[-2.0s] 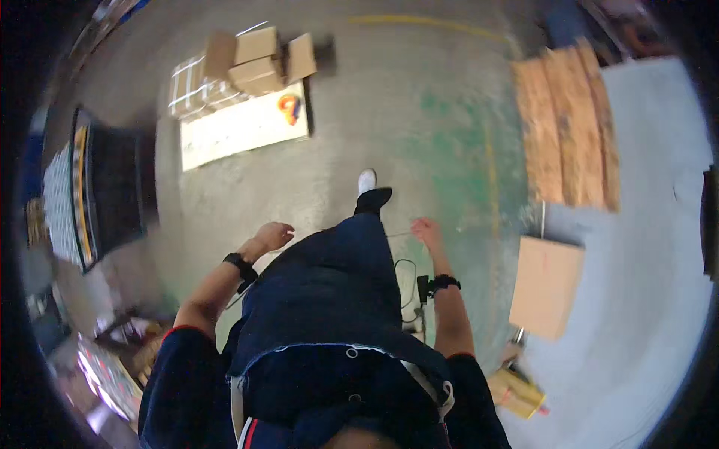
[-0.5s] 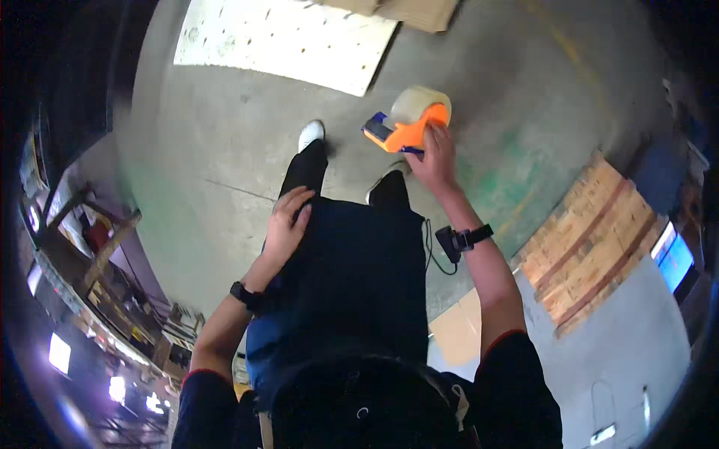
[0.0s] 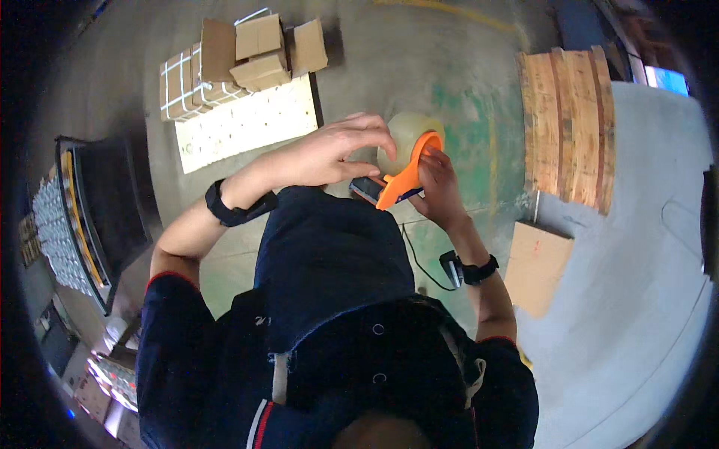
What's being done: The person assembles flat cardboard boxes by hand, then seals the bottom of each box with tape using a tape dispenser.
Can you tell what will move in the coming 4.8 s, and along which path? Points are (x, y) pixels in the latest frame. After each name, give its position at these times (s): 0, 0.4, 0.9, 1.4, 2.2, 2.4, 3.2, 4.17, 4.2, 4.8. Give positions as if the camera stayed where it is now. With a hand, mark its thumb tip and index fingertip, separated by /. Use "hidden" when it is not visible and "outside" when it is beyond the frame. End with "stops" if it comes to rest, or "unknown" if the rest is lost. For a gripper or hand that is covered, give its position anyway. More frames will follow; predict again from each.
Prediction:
orange and blue tape dispenser: (402, 164) (466, 225) (487, 249) (510, 257) (548, 266) (514, 314) (521, 341) (540, 324) (540, 324) (563, 289)
white plastic strap: hidden hidden hidden hidden hidden hidden (575, 302) (562, 278) (562, 279) (559, 286)
left hand: (374, 176)/(390, 160) (451, 217)/(454, 211) (459, 244)/(476, 240) (466, 268)/(490, 268) (583, 215)/(588, 213) (579, 248)/(579, 245) (553, 291)/(550, 288) (554, 273)/(554, 268) (554, 274)/(554, 269) (551, 285)/(551, 283)
right hand: (408, 191)/(412, 159) (443, 239)/(461, 212) (450, 257)/(474, 236) (478, 261)/(493, 249) (529, 263)/(530, 264) (515, 310)/(509, 303) (517, 338)/(510, 337) (542, 326)/(537, 327) (542, 326)/(538, 327) (558, 289)/(559, 286)

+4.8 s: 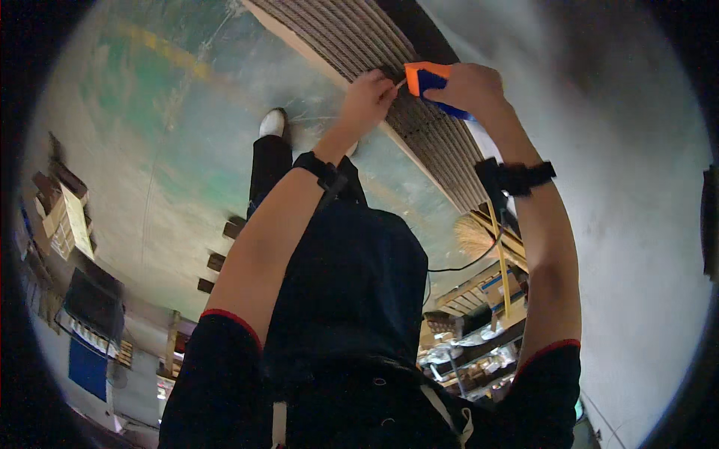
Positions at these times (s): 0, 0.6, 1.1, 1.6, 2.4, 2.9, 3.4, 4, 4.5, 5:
orange and blue tape dispenser: (434, 85) (433, 139) (441, 125) (433, 104) (496, 147) (417, 182) (366, 160) (270, 124) (229, 113) (265, 97)
brown cardboard box: (388, 96) (388, 96) (388, 96) (388, 96) (358, 78) (300, 127) (262, 128) (265, 138) (252, 127) (251, 124)
white plastic strap: (400, 84) (387, 109) (416, 67) (309, 138) (220, 14) stops
left hand: (394, 92)/(393, 89) (384, 115)/(382, 109) (407, 74)/(408, 69) (298, 185)/(292, 182) (396, 117)/(415, 95) (224, 100)/(194, 98) (165, 127)/(158, 106) (234, 152)/(224, 119) (215, 178)/(205, 146) (225, 138)/(178, 139)
right hand: (429, 92)/(453, 78) (432, 161)/(452, 142) (418, 133)/(425, 134) (404, 108)/(427, 118) (477, 154)/(480, 154) (395, 196)/(415, 179) (332, 175)/(347, 174) (262, 148)/(275, 127) (231, 141)/(236, 105) (247, 122)/(259, 102)

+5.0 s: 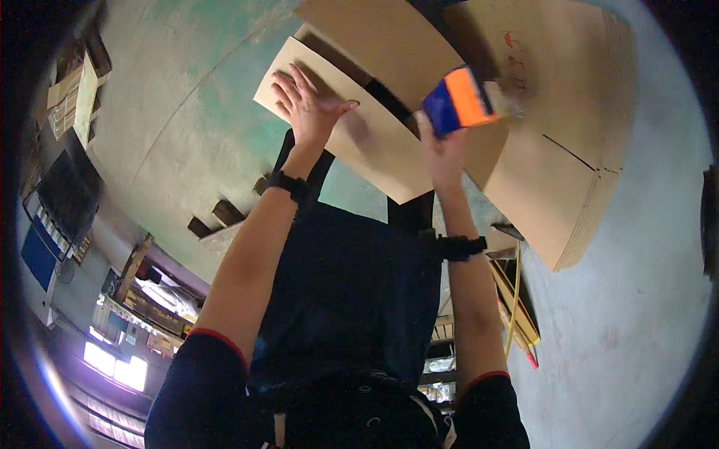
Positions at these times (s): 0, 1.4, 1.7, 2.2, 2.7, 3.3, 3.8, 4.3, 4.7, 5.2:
orange and blue tape dispenser: (461, 102) (339, 72) (346, 76) (460, 195) (455, 185) (467, 141) (344, 9) (428, 163) (538, 238) (570, 217)
brown cardboard box: (382, 101) (378, 98) (387, 96) (382, 109) (382, 101) (364, 81) outside outside stops
brown cardboard box: (550, 140) (550, 140) (550, 140) (550, 140) (550, 140) (550, 140) (550, 140) (550, 140) (550, 140) (511, 146)
left hand: (355, 102)/(292, 65) (270, 23)/(274, 22) (317, 30)/(309, 16) (327, 48)/(318, 22) (434, 176)/(454, 166) (264, 24)/(255, 28) unknown
right hand: (421, 113)/(445, 100) (333, 81)/(352, 77) (334, 83)/(363, 78) (459, 200)/(469, 207) (447, 185)/(457, 195) (459, 133)/(450, 127) (321, 9)/(320, 13) (402, 192)/(399, 178) (524, 239)/(514, 235) (540, 224)/(565, 224)

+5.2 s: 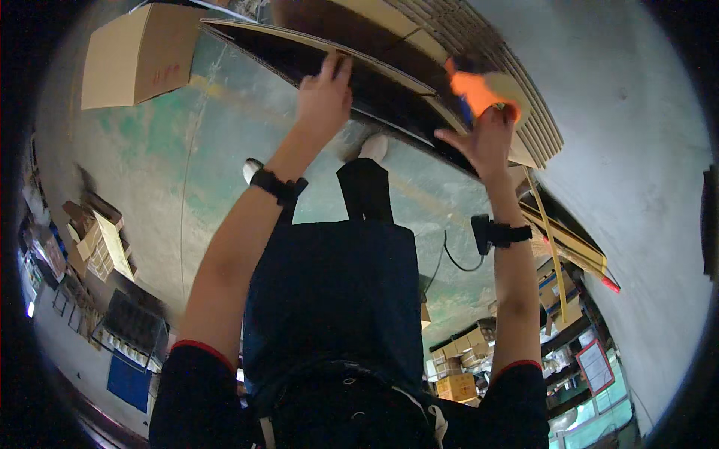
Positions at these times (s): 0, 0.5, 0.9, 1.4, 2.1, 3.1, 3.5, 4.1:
orange and blue tape dispenser: (483, 95) (423, 161) (416, 152) (334, 166) (247, 97) (279, 133) (293, 139) (207, 120)
brown cardboard box: (359, 88) (288, 150) (289, 136) (281, 136) (275, 117) (269, 120) stops
left hand: (346, 87)/(346, 56) (179, 132)/(175, 115) (175, 133)/(160, 111) (232, 134)/(214, 106) (244, 173)/(230, 136) (265, 128)/(247, 96) (253, 120)/(271, 124) (187, 102)/(189, 100)
right hand: (453, 128)/(485, 108) (387, 191)/(417, 174) (383, 173)/(401, 169) (322, 188)/(328, 160) (249, 128)/(257, 89) (279, 137)/(293, 140) (293, 141)/(301, 130) (198, 127)/(215, 113)

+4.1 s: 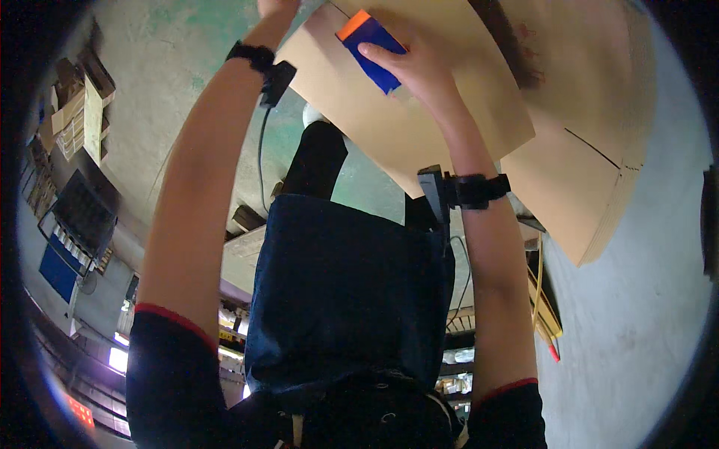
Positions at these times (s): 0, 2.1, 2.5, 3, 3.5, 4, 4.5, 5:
orange and blue tape dispenser: (372, 49) (464, 220) (444, 211) (379, 183) (536, 257) (609, 265) (611, 245) (524, 249)
brown cardboard box: (404, 84) (369, 78) hidden hidden hidden hidden hidden hidden
brown cardboard box: (573, 140) (573, 140) (573, 140) (573, 140) (573, 140) (573, 140) (542, 153) (455, 139)
left hand: outside (189, 66)/(188, 52) unknown
right hand: (361, 52)/(380, 45) (452, 203)/(463, 182) (461, 78)/(435, 54) (377, 200)/(364, 188) (524, 261)/(518, 255) (591, 261)/(589, 258) (591, 245)/(594, 244) (496, 261)/(517, 253)

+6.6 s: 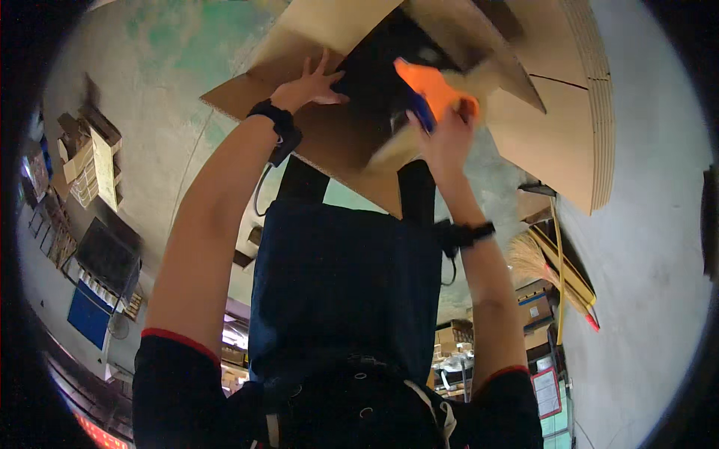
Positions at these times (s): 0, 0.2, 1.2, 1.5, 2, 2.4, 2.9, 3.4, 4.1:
orange and blue tape dispenser: (438, 94) (402, 62) (459, 54) (426, 51) (418, 111) (395, 87) (334, 41) (466, 166) (451, 141)
brown cardboard box: (371, 90) (376, 95) (374, 77) (368, 81) (376, 78) (376, 79) (381, 80) (376, 86) (369, 77)
left hand: (340, 104)/(336, 72) (333, 118)/(333, 89) (344, 72)/(295, 33) (366, 87)/(363, 45) (360, 51)/(383, 62) (301, 49)/(308, 32) (283, 10)/(281, 5) (302, 11)/outside (446, 143)/(459, 128)
right hand: (411, 111)/(440, 98) (380, 81)/(405, 68) (417, 68)/(430, 60) (416, 65)/(415, 71) (419, 118)/(422, 110) (393, 98)/(397, 93) (319, 47)/(345, 43) (458, 166)/(468, 171) (435, 138)/(449, 146)

